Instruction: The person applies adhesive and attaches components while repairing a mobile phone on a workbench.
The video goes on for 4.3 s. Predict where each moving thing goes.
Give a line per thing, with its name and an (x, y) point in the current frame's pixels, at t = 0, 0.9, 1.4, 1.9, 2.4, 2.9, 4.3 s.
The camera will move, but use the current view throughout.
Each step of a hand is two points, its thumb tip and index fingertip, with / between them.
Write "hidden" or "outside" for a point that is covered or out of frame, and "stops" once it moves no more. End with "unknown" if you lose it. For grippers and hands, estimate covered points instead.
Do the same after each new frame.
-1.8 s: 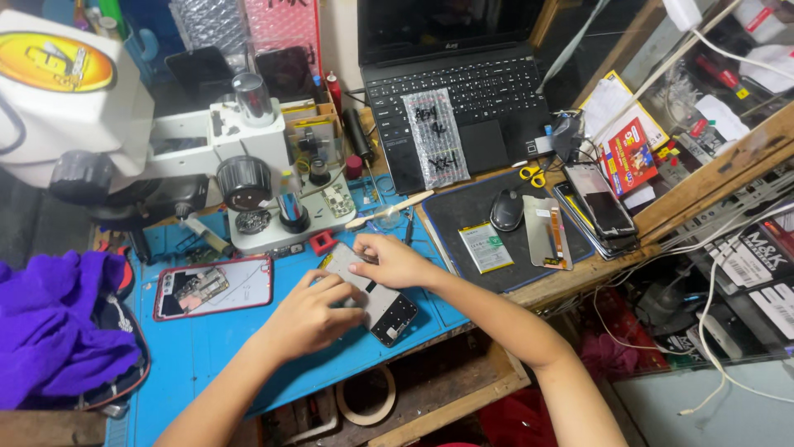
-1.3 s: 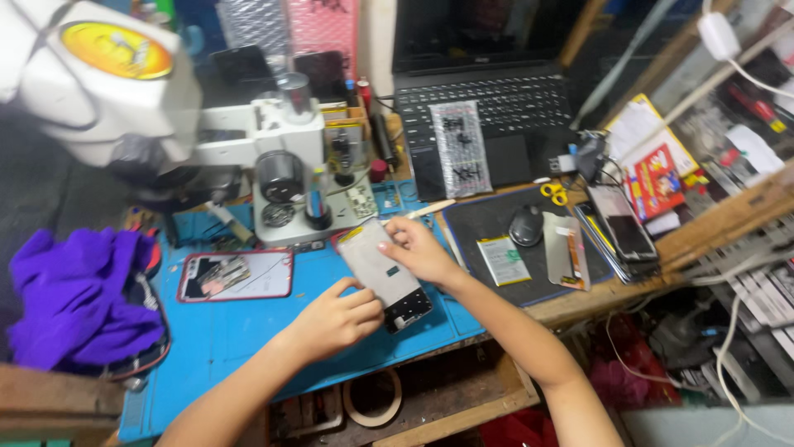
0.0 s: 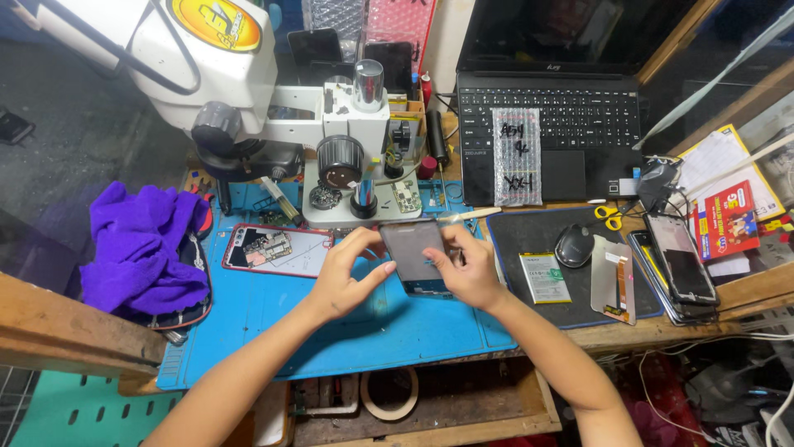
phone mid-frame with grey metal plate: (416, 256) (393, 243) (397, 261) (401, 264) stops
small thin dark scraping tool: (455, 255) (434, 225) hidden hidden hidden hidden hidden
left hand: (391, 267)/(389, 244) (374, 246)/(384, 233) (375, 245)/(389, 248) (381, 252)/(394, 253) (384, 254)/(394, 260) stops
right hand: (427, 250)/(437, 241) (436, 238)/(424, 240) (394, 286)/(388, 276) (394, 290)/(385, 276) (394, 286)/(386, 274) (395, 292)/(386, 279) (395, 290)/(389, 280)

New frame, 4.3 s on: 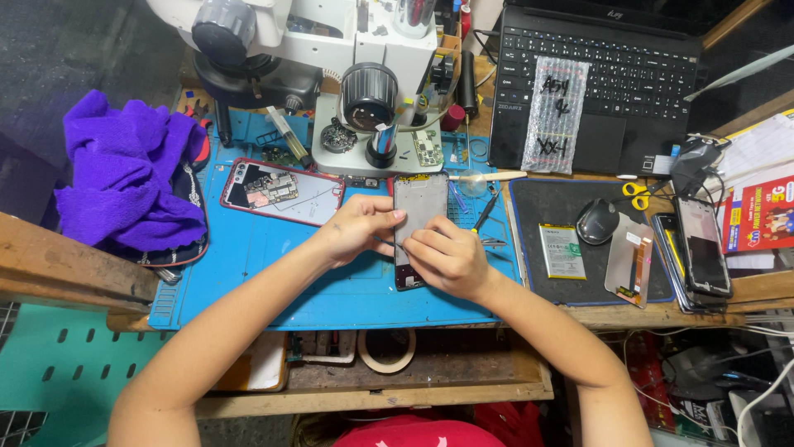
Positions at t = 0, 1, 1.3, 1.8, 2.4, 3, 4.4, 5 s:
right hand: (411, 251)/(407, 241) (416, 244)/(412, 232) (414, 248)/(410, 237) (414, 254)/(408, 241) (412, 270)/(402, 253) (408, 275)/(401, 266) (410, 253)/(403, 241) (411, 270)/(401, 254)

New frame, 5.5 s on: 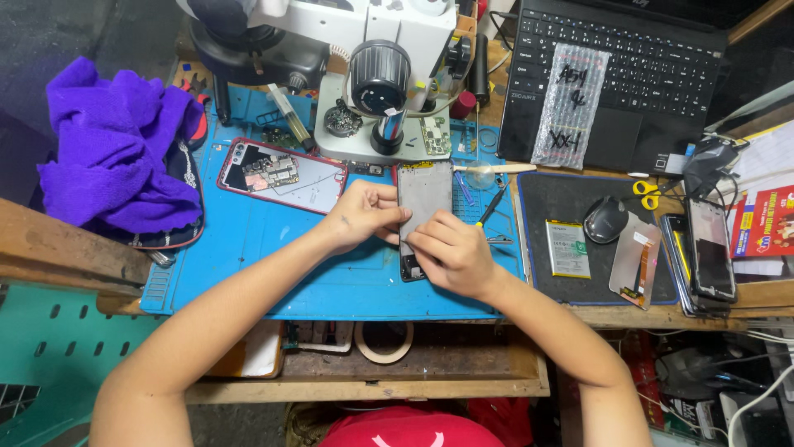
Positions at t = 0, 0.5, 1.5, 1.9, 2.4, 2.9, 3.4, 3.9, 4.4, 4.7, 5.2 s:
phone mid-frame with grey metal plate: (426, 217) (425, 219) (424, 218) (424, 219) (423, 218) (423, 217) (424, 218) (421, 216) (414, 187) (418, 186) (408, 178)
left hand: (406, 211)/(415, 212) (410, 212)/(412, 217) (408, 213)/(412, 216) (406, 212)/(414, 211) (408, 213)/(416, 211) (407, 211)/(415, 210) (407, 212)/(411, 215) (404, 211)/(411, 212) (395, 192)/(406, 185) (399, 193)/(409, 183) (391, 186)/(399, 178)
right hand: (417, 246)/(410, 238) (416, 247)/(409, 238) (416, 257)/(407, 242) (417, 269)/(407, 258) (418, 261)/(410, 249) (416, 264)/(408, 252) (415, 274)/(406, 263) (415, 264)/(410, 255) (403, 248)/(409, 236) (412, 239)/(415, 233) (446, 222)/(450, 219)

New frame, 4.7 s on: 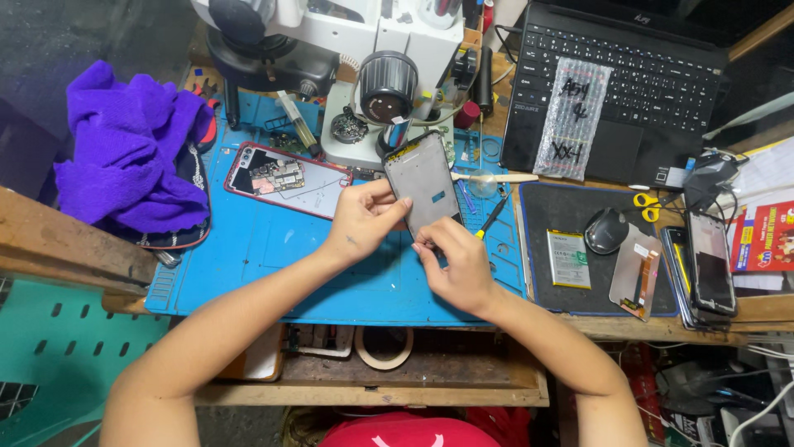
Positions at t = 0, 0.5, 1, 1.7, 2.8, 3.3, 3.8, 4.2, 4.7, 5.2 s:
phone mid-frame with grey metal plate: (424, 194) (415, 186) (420, 188) (429, 232) stops
red phone back housing with circuit board: (289, 181) (289, 181) (289, 181) (289, 181) (289, 181) (289, 181) (289, 181) (289, 181) (289, 181) (303, 189)
left hand: (406, 201)/(416, 191) (399, 193)/(406, 185) (400, 196)/(409, 187) (413, 224)/(422, 226) (405, 209)/(401, 178) (431, 237)/(436, 227) (431, 239)/(428, 231) (435, 236)/(435, 227) (403, 218)/(371, 221) (405, 215)/(399, 207)
right hand: (418, 245)/(421, 240) (452, 230)/(456, 227) (419, 257)/(423, 249) (428, 256)/(422, 240) (439, 236)/(440, 227) (443, 241)/(436, 234) (442, 240)/(436, 231) (445, 237)/(446, 229) (447, 233)/(445, 224) (435, 238)/(435, 229)

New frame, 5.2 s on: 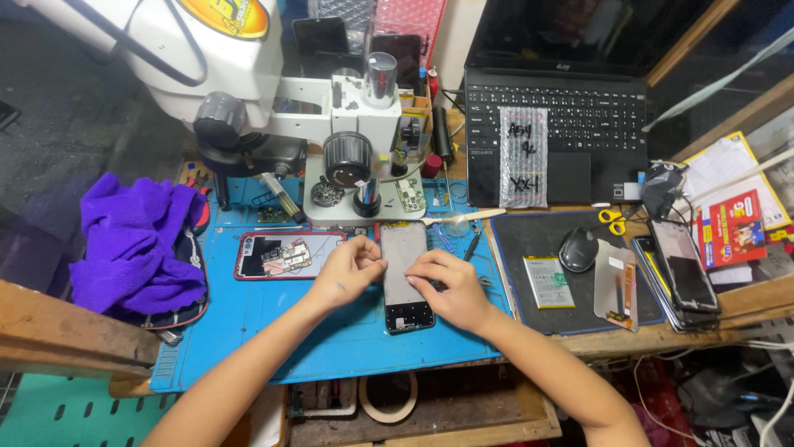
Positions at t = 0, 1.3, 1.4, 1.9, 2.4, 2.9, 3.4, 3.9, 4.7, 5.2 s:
phone mid-frame with grey metal plate: (406, 276) (416, 260) (417, 259) (418, 260) (418, 260) (418, 259) stops
left hand: (386, 263)/(380, 257) (389, 253)/(400, 234) (389, 254)/(400, 235) (391, 256)/(402, 236) (391, 257)/(402, 236) (389, 254)/(400, 234) (385, 249)/(396, 232) (385, 245)/(393, 225) (400, 272)/(395, 234) (401, 271)/(394, 235)
right hand: (412, 279)/(409, 271) (415, 281)/(407, 268) (416, 284)/(407, 267) (414, 285)/(403, 268) (413, 284)/(404, 269) (411, 287)/(402, 272) (410, 297)/(397, 278) (412, 315)/(398, 302) (404, 298)/(400, 290) (406, 301)/(399, 292)

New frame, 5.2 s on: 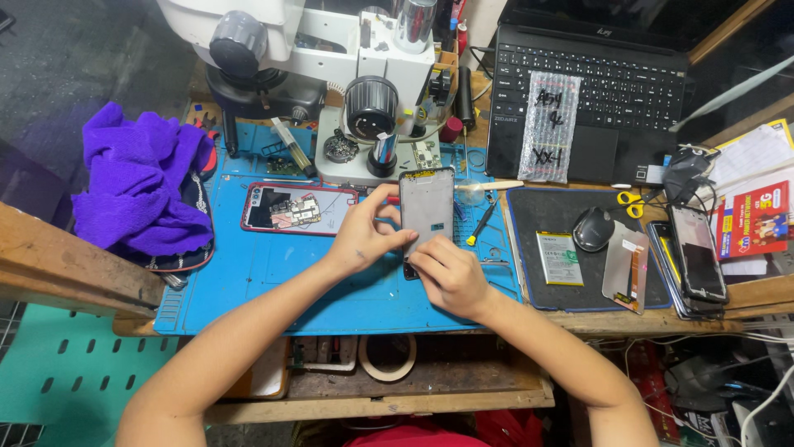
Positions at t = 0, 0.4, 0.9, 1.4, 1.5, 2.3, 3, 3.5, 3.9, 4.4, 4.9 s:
left hand: (414, 236)/(410, 198) (412, 236)/(407, 198) (413, 236)/(408, 200) (413, 235)/(407, 198) (411, 235)/(406, 198) (412, 235)/(407, 197) (409, 246)/(405, 178) (397, 262)/(411, 181) (392, 258)/(414, 185) (404, 227)/(407, 186) (403, 227)/(409, 185)
right hand: (418, 268)/(412, 258) (419, 276)/(410, 265) (420, 269)/(415, 260) (418, 277)/(410, 264) (419, 283)/(408, 270) (411, 276)/(407, 268) (410, 275)/(406, 269) (412, 268)/(413, 260) (422, 246)/(423, 241) (417, 251)/(417, 242) (419, 257)/(416, 249)

